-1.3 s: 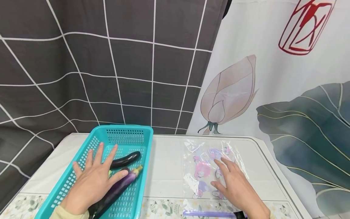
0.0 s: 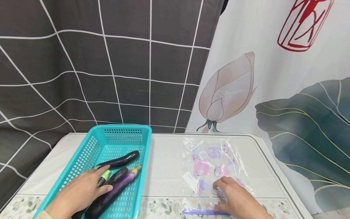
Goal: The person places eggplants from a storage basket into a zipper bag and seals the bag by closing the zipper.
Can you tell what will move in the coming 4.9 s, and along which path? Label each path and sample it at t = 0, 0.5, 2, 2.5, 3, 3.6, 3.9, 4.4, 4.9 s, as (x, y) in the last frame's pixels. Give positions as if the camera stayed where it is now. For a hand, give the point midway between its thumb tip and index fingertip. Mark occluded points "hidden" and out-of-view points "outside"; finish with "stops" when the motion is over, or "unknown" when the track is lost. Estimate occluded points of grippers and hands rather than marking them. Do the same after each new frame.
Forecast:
thick purple eggplant with pale stem: (111, 193) (111, 193) (113, 192) (112, 192) (108, 191) (104, 189) (102, 189) (98, 187) (98, 184)
left hand: (112, 179) (113, 186) (114, 193) (111, 192) unknown
right hand: (216, 202) (218, 209) (216, 214) (216, 216) (217, 215) (219, 211) (219, 209) (218, 197) (215, 197)

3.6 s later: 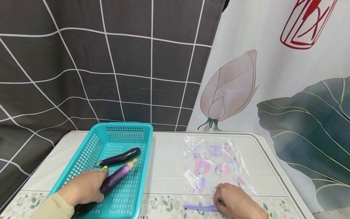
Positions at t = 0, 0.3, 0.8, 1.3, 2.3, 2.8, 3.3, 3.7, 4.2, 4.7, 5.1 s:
thick purple eggplant with pale stem: (106, 186) (103, 186) (100, 184) (100, 180) (102, 174) (108, 172) (120, 175) (131, 178) (143, 182) (155, 185) (164, 188)
left hand: (107, 190) (105, 187) (101, 185) (100, 180) (105, 174) (112, 174) (124, 176) (134, 178) (145, 182) (157, 187) (166, 189)
right hand: (220, 209) (220, 206) (219, 195) (216, 195) (214, 191) (213, 190) (213, 188) stops

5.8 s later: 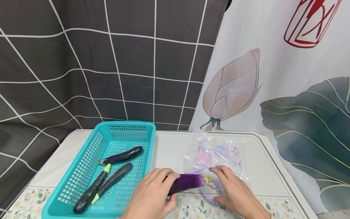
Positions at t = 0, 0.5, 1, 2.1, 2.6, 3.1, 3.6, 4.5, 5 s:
thick purple eggplant with pale stem: (175, 184) (182, 183) (189, 182) (200, 181) (205, 180) (208, 178) (211, 176) (216, 174) (216, 172)
left hand: (179, 186) (186, 188) (191, 187) (196, 187) (201, 188) (207, 188) (210, 189) (209, 184) (211, 186)
right hand: (214, 185) (213, 186) (213, 186) (212, 186) (211, 186) (211, 187) (212, 185) (217, 177) (217, 176)

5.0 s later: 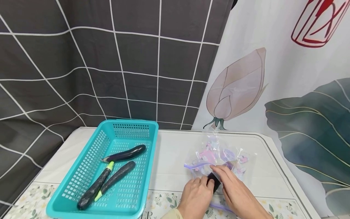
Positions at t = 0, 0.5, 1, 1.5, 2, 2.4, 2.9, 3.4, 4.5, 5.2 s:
left hand: (213, 186) (210, 188) (212, 191) (210, 190) (200, 187) (192, 185) (175, 179) (167, 182) (142, 172) (130, 166)

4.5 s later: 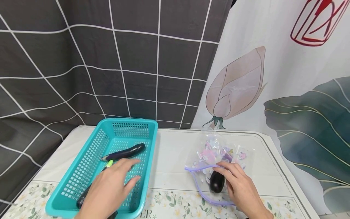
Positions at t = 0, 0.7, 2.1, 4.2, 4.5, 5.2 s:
left hand: (141, 171) (130, 164) (115, 155) unknown

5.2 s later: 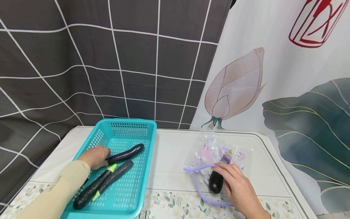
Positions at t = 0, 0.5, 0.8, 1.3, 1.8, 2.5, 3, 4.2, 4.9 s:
slender curved dark eggplant: (124, 156) (123, 156) (121, 155) (118, 152) (117, 149) (117, 144) (122, 144) (145, 159) (167, 177)
left hand: (110, 161) (108, 162) (106, 163) (103, 160) (102, 159) (104, 154) (106, 153) (126, 166) (146, 183)

